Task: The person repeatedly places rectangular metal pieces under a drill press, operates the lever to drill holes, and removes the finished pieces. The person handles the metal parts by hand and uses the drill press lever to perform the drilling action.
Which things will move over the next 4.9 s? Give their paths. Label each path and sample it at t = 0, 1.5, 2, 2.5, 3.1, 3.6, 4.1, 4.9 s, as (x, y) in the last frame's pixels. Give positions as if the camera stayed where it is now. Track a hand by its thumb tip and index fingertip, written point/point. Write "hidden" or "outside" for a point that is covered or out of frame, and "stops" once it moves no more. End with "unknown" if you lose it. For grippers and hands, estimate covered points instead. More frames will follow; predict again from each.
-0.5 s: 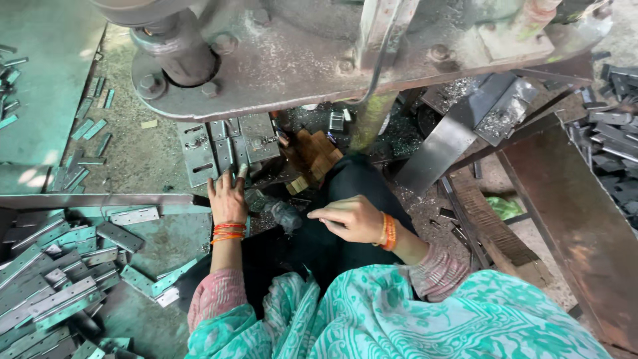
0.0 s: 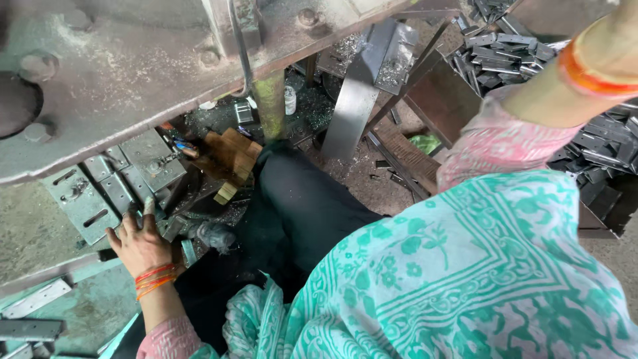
drill press lever with grey wrapped grip: (215, 236) (215, 236) (215, 236) (219, 223) (240, 209) (238, 219) (246, 199) (242, 194)
rectangular metal hinge leaf: (118, 189) (135, 185) (136, 183) (150, 170) (148, 160) (139, 166) (149, 157) (145, 159)
left hand: (152, 227)/(152, 200) (166, 218)/(160, 197) (169, 217)/(162, 191) (169, 200)/(163, 183) (173, 194)/(161, 173) (173, 194)/(154, 178) (184, 183)/(162, 169) (177, 187)/(165, 176)
right hand: outside (271, 234)/(258, 230) (258, 221)/(248, 216) (224, 240)/(206, 217) (247, 232)/(229, 206) (247, 246)/(220, 223) (515, 258)/(425, 281) (230, 242)/(207, 228)

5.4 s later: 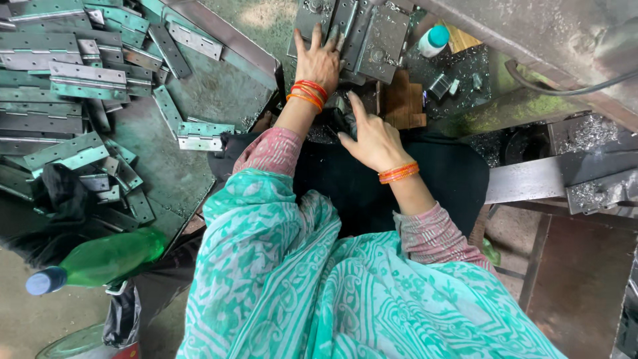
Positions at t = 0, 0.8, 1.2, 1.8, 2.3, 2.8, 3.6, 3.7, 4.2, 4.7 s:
drill press lever with grey wrapped grip: (351, 120) (347, 150) (347, 152) (350, 142) (345, 150) (345, 157) (346, 153) (346, 152) (340, 169) (324, 129)
rectangular metal hinge leaf: (345, 22) (345, 19) (348, 10) (346, 9) (340, 11) (338, 18) (337, 18) (336, 20) (341, 9) (335, 28)
left hand: (339, 62)/(341, 34) (337, 57)/(339, 39) (343, 41)/(342, 30) (345, 32)/(346, 8) (337, 37)/(335, 21) (340, 37)/(338, 32) (335, 37)/(335, 31) (336, 39)/(335, 31) (337, 33)/(338, 11) (329, 82)/(327, 56)
right hand: (343, 137)/(355, 94) (339, 173)/(345, 141) (335, 170)/(341, 142) (338, 161)/(344, 135) (332, 170)/(338, 143) (330, 175)/(335, 151) (330, 168)/(336, 144) (331, 168)/(339, 144) (325, 179)/(329, 159) (336, 151)/(341, 128)

